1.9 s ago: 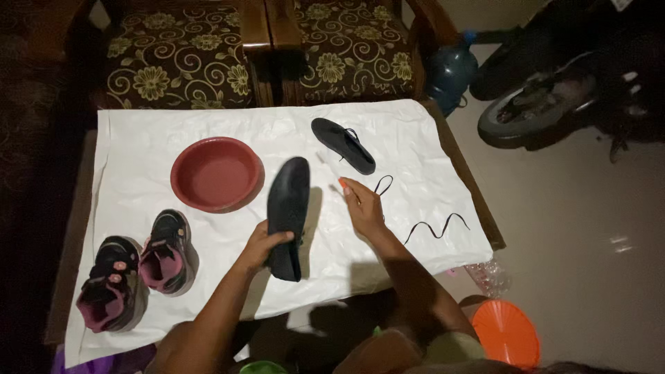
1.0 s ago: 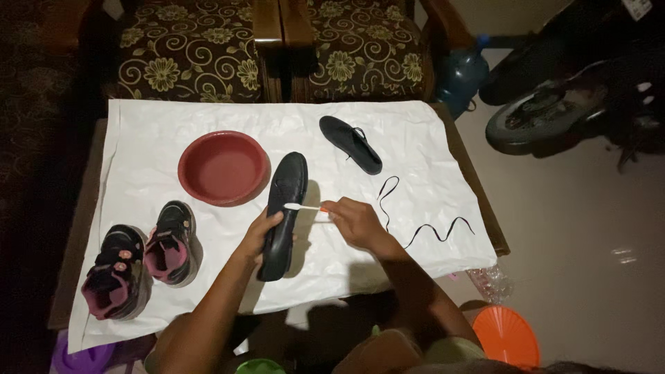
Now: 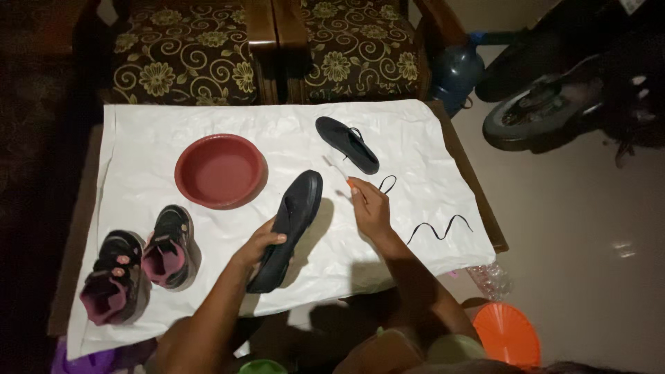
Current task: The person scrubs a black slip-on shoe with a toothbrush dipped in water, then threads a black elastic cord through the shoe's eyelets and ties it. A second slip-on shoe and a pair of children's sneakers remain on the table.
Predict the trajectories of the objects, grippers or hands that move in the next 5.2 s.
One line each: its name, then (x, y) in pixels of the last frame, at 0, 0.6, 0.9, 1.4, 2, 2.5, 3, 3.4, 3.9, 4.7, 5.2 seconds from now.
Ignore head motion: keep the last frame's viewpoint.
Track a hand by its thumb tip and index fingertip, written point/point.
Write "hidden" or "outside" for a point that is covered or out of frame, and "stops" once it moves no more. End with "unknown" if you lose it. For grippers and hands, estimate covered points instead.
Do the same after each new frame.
black unlaced shoe: (290, 229) (284, 220) (286, 213) (275, 207) (284, 208) (294, 245) (283, 252) (279, 223) (274, 222) (264, 211) (274, 199)
orange and white toothbrush: (345, 177) (329, 194) (327, 184) (320, 191) (318, 192) (246, 170) (247, 164) (249, 158) (252, 160) (293, 136) (319, 184)
left hand: (285, 238)/(295, 214) (284, 228)/(287, 203) (290, 222)/(281, 193) (281, 215)/(268, 186) (293, 219)/(267, 177) (305, 243)/(292, 201) (297, 244)/(289, 210) (290, 226)/(272, 194) (284, 225)/(266, 189) (276, 215)/(257, 182) (279, 226)/(259, 180)
right hand: (355, 186)/(350, 176) (343, 203)/(334, 195) (339, 194)/(333, 184) (332, 201)/(325, 193) (330, 200)/(324, 191) (261, 174)/(257, 168) (249, 167)/(257, 164) (258, 166)/(259, 163) (260, 165)/(261, 162) (305, 146)/(302, 140) (333, 198)/(325, 189)

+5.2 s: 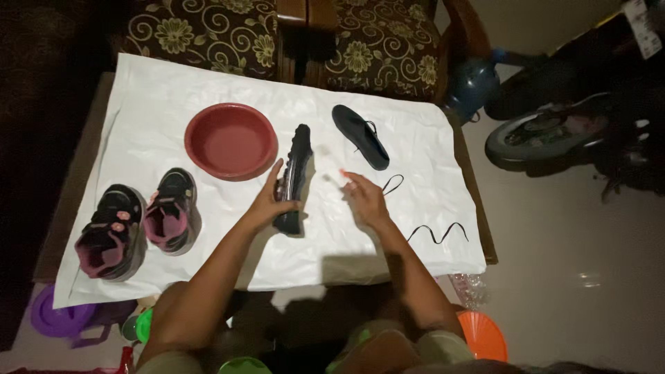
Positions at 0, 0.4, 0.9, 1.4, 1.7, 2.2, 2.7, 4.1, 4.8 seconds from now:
orange and white toothbrush: (340, 170) (327, 178) (330, 177) (338, 170) (315, 193) (318, 188) (324, 176) (335, 169) (328, 175)
left hand: (297, 207)/(281, 158) (298, 210)/(289, 158) (295, 216)/(288, 167) (286, 211)/(303, 183) (282, 206)/(299, 180) (278, 204)/(299, 184) (286, 214)/(297, 185) (300, 219)/(298, 169) (302, 213)/(297, 167)
right hand: (352, 186)/(344, 177) (343, 187)/(335, 177) (348, 189)/(339, 182) (352, 182)/(346, 172) (333, 203)/(325, 191) (335, 196)/(324, 188) (339, 190)/(333, 179) (349, 180)/(342, 174) (341, 186)/(336, 175)

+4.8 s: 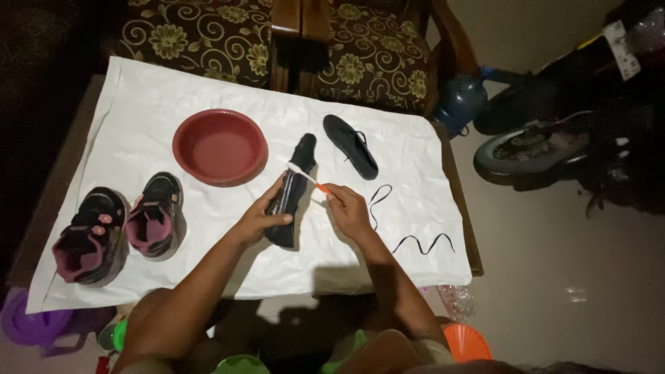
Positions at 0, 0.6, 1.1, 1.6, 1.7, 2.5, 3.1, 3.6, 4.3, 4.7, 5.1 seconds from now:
black unlaced shoe: (292, 190) (272, 173) (271, 172) (267, 170) (270, 180) (271, 183) (263, 173) (263, 169) (265, 182) (266, 183) (271, 184)
orange and white toothbrush: (317, 184) (308, 183) (306, 186) (310, 193) (315, 187) (304, 197) (301, 211) (298, 201) (289, 220) (294, 210) (301, 196)
left hand: (290, 220)/(287, 174) (254, 177)/(274, 163) (253, 181)/(274, 170) (242, 184)/(265, 172) (245, 188)/(269, 168) (253, 197)/(264, 159) (242, 191)/(252, 152) (248, 185)/(261, 162) (246, 185)/(272, 184) (246, 184)/(277, 183) (252, 181)/(282, 189)
right hand: (330, 195)/(325, 184) (320, 196)/(315, 187) (320, 200)/(315, 192) (319, 204)/(313, 196) (324, 199)/(321, 189) (318, 209)/(310, 195) (317, 219)/(307, 210) (310, 210)/(301, 200) (311, 224)/(298, 216) (313, 219)/(301, 209) (319, 207)/(308, 196)

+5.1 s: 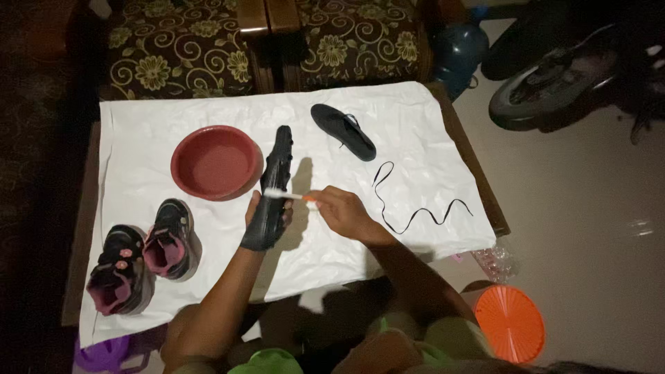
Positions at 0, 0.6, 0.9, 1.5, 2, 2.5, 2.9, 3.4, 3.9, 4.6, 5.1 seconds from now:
black unlaced shoe: (271, 189) (272, 170) (273, 172) (256, 159) (262, 161) (243, 154) (233, 158) (236, 159) (229, 160) (230, 160) (270, 166)
orange and white toothbrush: (299, 196) (303, 198) (302, 187) (298, 202) (300, 206) (295, 204) (295, 197) (293, 201) (304, 198) (294, 210) (296, 197)
left hand: (252, 190)/(283, 191) (261, 173)/(282, 176) (265, 173)/(280, 169) (252, 162)/(250, 142) (262, 170)/(241, 145) (237, 158)/(243, 150) (233, 157)/(239, 147) (229, 155)/(250, 153) (225, 160)/(226, 149) (201, 163)/(242, 151) (248, 160)/(261, 149)
right hand: (319, 204)/(307, 194) (322, 203)/(310, 195) (319, 195)/(310, 185) (314, 204)/(304, 199) (320, 209)/(309, 202) (309, 209)/(300, 202) (305, 207)/(299, 196) (301, 210)/(294, 203) (308, 203)/(303, 196) (305, 216)/(299, 212) (308, 205)/(301, 196)

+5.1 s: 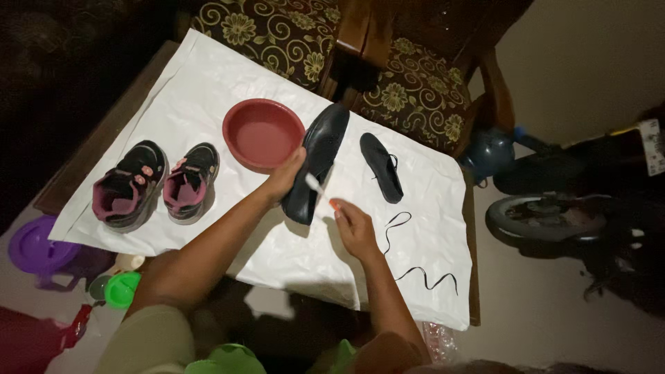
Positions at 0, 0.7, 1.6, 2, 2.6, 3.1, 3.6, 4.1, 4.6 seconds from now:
black unlaced shoe: (315, 163) (309, 159) (259, 142) (269, 157) (272, 164) (282, 165) (287, 164) (295, 169) (299, 162)
orange and white toothbrush: (329, 201) (315, 225) (342, 196) (342, 196) (335, 203) (322, 207) (318, 210) (340, 201) (331, 218)
left hand: (301, 149)/(313, 145) (304, 151)/(297, 130) (280, 149)/(262, 141) (262, 148)/(250, 145) (250, 150)/(269, 148) (265, 152)/(289, 151) (278, 156)/(301, 156) (283, 161)/(310, 159) (287, 157)/(309, 163)
right hand: (338, 212)/(333, 201) (331, 232)/(321, 221) (346, 210)/(346, 199) (347, 208)/(345, 197) (341, 213)/(337, 202) (335, 217)/(330, 208) (333, 220)/(329, 210) (348, 212)/(342, 203) (340, 223)/(332, 221)

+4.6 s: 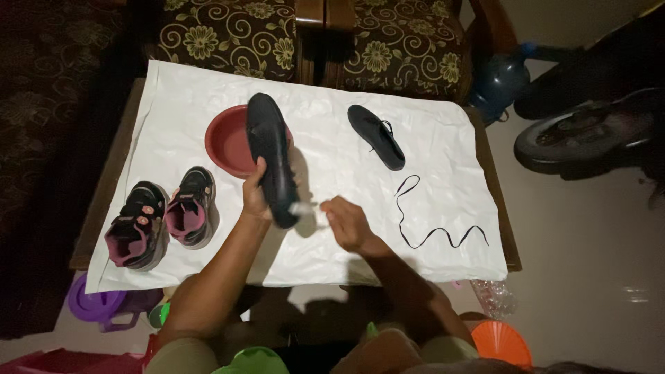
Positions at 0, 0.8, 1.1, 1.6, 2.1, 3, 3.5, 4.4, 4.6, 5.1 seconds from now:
black unlaced shoe: (272, 160) (286, 181) (294, 189) (305, 193) (291, 177) (285, 172) (290, 175) (307, 187) (307, 187) (309, 180)
orange and white toothbrush: (319, 208) (319, 194) (351, 168) (359, 164) (333, 190) (317, 211) (328, 183) (348, 171) (365, 164) (372, 166)
left hand: (258, 159)/(284, 158) (273, 168)/(301, 175) (287, 175)/(311, 182) (305, 194)/(302, 158) (296, 181)/(272, 140) (283, 175)/(262, 137) (287, 178)/(267, 141) (308, 194)/(292, 152) (305, 194)/(290, 155) (303, 197)/(302, 164)
right hand: (329, 211)/(322, 210) (331, 200)/(327, 196) (357, 177)/(353, 170) (364, 174)/(362, 165) (345, 199)/(340, 192) (336, 216)/(323, 209) (338, 193)/(333, 182) (358, 181)/(354, 170) (370, 174)/(369, 164) (375, 174)/(373, 162)

